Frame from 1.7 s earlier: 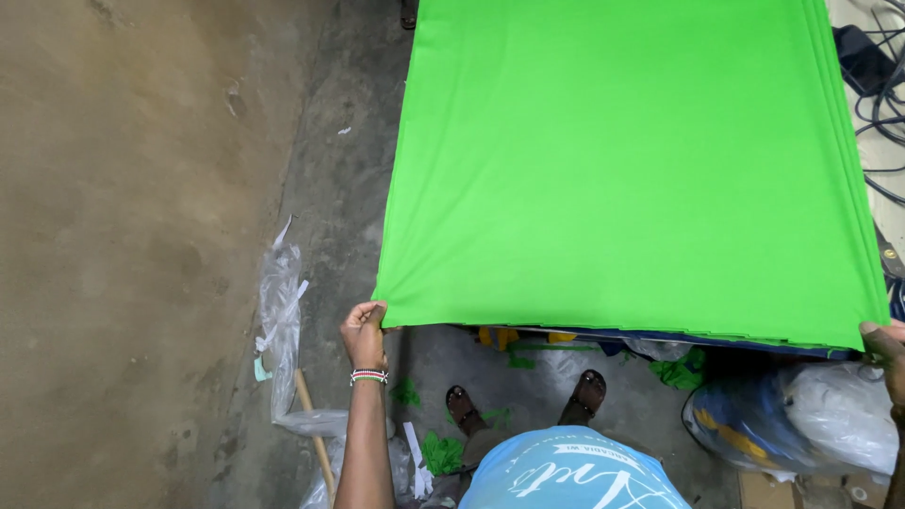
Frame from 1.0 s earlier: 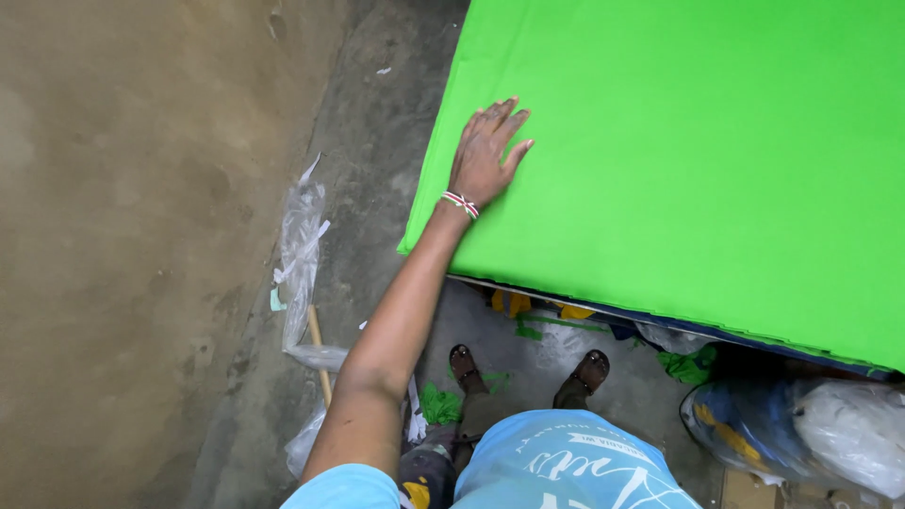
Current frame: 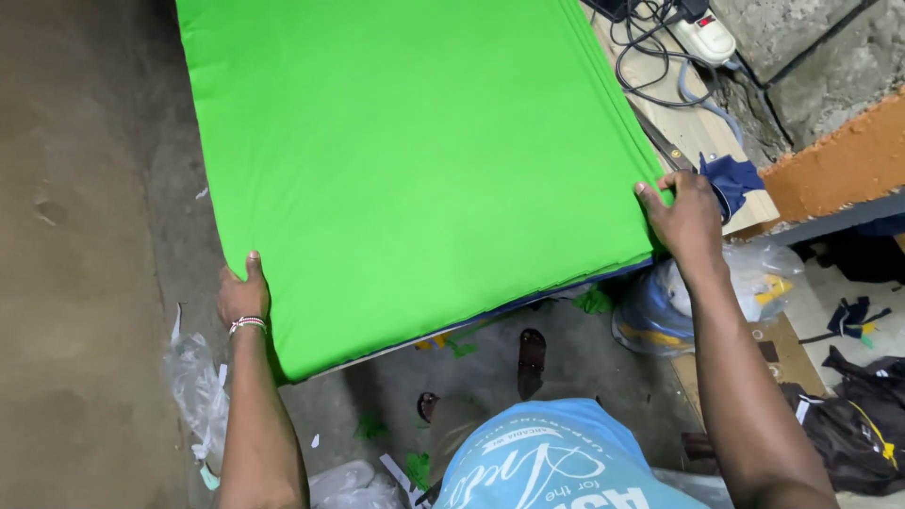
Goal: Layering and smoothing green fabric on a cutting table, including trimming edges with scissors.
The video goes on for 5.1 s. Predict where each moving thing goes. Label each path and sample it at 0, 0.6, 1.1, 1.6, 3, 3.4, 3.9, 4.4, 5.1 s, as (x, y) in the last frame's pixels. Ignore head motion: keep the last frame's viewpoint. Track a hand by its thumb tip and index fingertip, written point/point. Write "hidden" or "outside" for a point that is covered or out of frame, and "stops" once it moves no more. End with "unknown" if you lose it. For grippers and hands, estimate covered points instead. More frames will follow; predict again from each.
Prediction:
green fabric sheet: (417, 163) (409, 128) (376, 79) (378, 68) (385, 76) (432, 139) stops
left hand: (252, 253)/(229, 271) (287, 168)/(266, 160) outside/(527, 3) outside outside (670, 120)/(647, 79) (691, 150)/(663, 123) (417, 226)/(392, 219) (322, 298)/(286, 303)
right hand: (641, 189)/(664, 188) (648, 170)/(657, 165) (642, 176)/(649, 169) (642, 167)/(646, 172) (654, 165)/(663, 161) (683, 155)/(681, 144) (568, 77)/(564, 49) unknown

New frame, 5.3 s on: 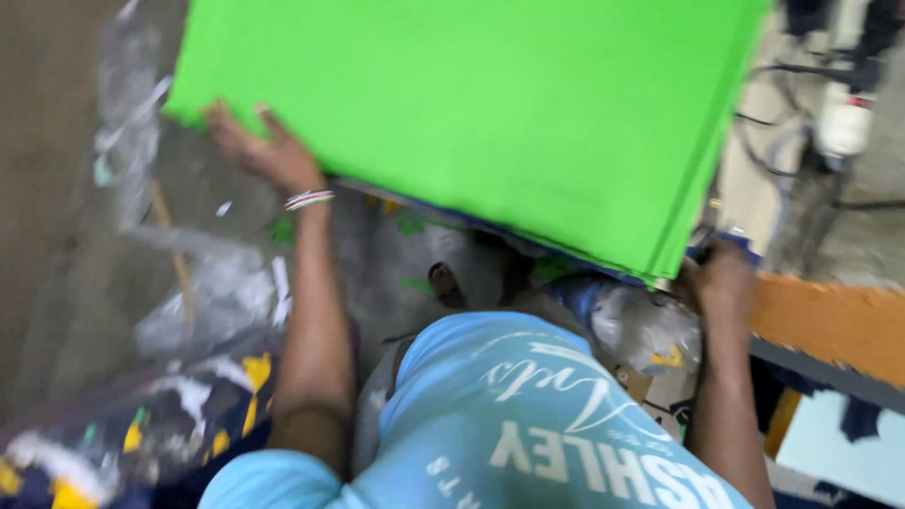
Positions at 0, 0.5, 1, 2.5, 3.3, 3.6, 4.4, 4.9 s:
green fabric sheet: (481, 99) (481, 99) (443, 120) (303, 150) stops
black-handled tailor scissors: (707, 226) (765, 244) (571, 239) (489, 195) (451, 180) (440, 168) (410, 156) (370, 148)
thin green fabric offcut strip: hidden hidden hidden (422, 186) (399, 173) (356, 175) stops
left hand: (258, 111)/(222, 108) (402, 199)/(409, 198) (405, 187)/(407, 191) (415, 183)/(419, 185) (423, 179)/(425, 182) (357, 162)/(360, 165) (365, 174)/(363, 174) (364, 171)/(361, 171)
right hand: (675, 259)/(698, 260) (751, 305)/(738, 276) (590, 287)/(603, 292) (492, 239)/(522, 246) (459, 231)/(492, 230) (447, 211)/(479, 221) (414, 194)/(448, 206) (370, 188)/(408, 197)

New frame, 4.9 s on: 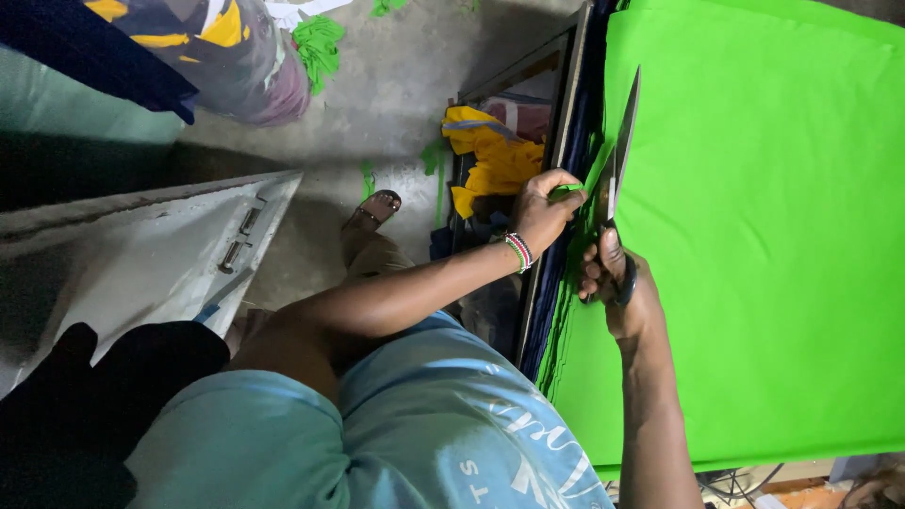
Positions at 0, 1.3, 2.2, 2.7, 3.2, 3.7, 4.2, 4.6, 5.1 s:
black-handled tailor scissors: (611, 198) (630, 121) (646, 282) (577, 395) (540, 424) (550, 443) (615, 472) (629, 472) (612, 485)
thin green fabric offcut strip: (580, 187) (584, 182) (481, 123) hidden hidden hidden hidden hidden hidden
left hand: (584, 193)/(585, 191) (583, 193)/(585, 190) (574, 111)/(528, 73) unknown
right hand: (598, 230)/(584, 262) (619, 154)/(608, 195) (606, 319)/(615, 357) (566, 440)/(571, 440) (540, 478)/(549, 472) (524, 488)/(528, 474) (567, 476)/(562, 473) (583, 471)/(576, 470) (578, 460)/(553, 491)

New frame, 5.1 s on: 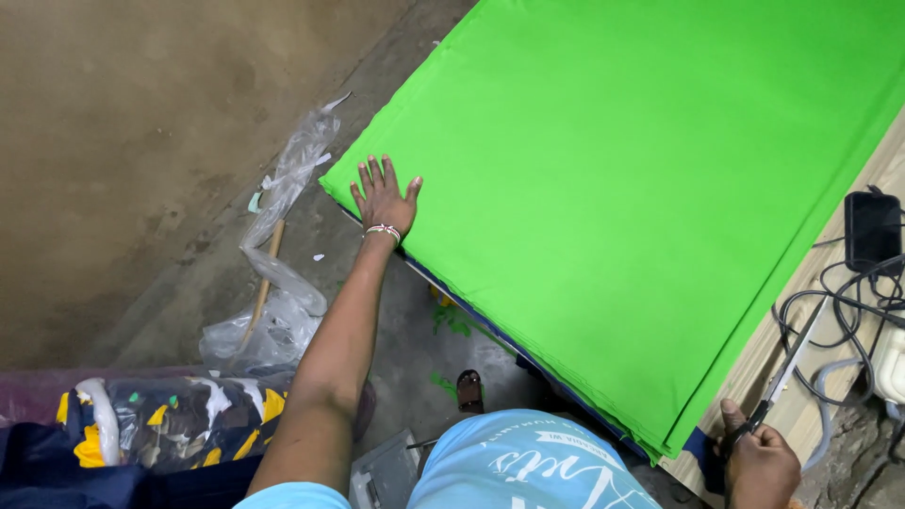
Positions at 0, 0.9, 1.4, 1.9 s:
black-handled tailor scissors: (775, 385) (748, 386) (730, 406) hidden
left hand: (417, 178)/(382, 156) (353, 174)/(342, 170) (342, 179)/(342, 179) (338, 177)/(337, 176)
right hand: (722, 401)/(739, 453) (704, 421)/(733, 438) (703, 434)/(724, 430) (652, 356)/(676, 352)

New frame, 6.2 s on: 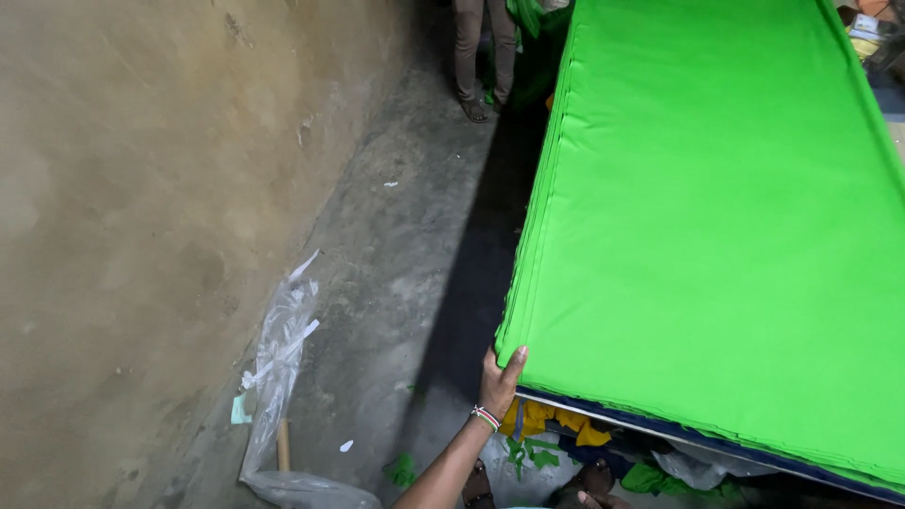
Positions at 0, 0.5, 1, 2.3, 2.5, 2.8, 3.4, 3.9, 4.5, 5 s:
green fabric sheet: (534, 21) (534, 21) (534, 21) (398, 264) (365, 298) (327, 323) (334, 316) (394, 311) (415, 268) (448, 239)
left hand: (523, 349)/(518, 331) (521, 350)/(516, 334) (521, 355)/(515, 339) (295, 381)/(312, 374) (224, 426)/(244, 416) (126, 456)/(120, 460) outside (148, 382)/(137, 382) (393, 393)/(393, 382) (415, 356)/(416, 355)

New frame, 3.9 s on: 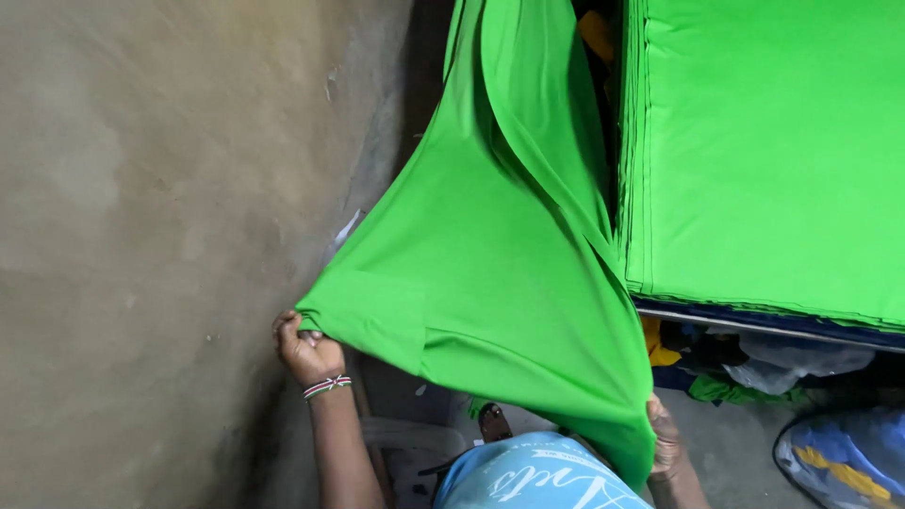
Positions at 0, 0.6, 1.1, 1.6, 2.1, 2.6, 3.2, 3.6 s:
green fabric sheet: (502, 240) (521, 194) (543, 163) (530, 164) (523, 165) (508, 163) (519, 152) (531, 168)
left hand: (300, 323)/(292, 323) (539, 309)/(527, 303) (535, 279)/(532, 279) (551, 278)/(543, 272) (433, 263)/(428, 257) (182, 267)/(183, 269) (476, 276)/(478, 289) (454, 286)/(454, 296)
right hand: (647, 405)/(627, 385) (527, 365)/(539, 371) (552, 336)/(568, 341) (589, 302)/(584, 307) (656, 274)/(652, 268) (850, 271)/(856, 266) (576, 269)/(574, 271) (610, 296)/(607, 297)

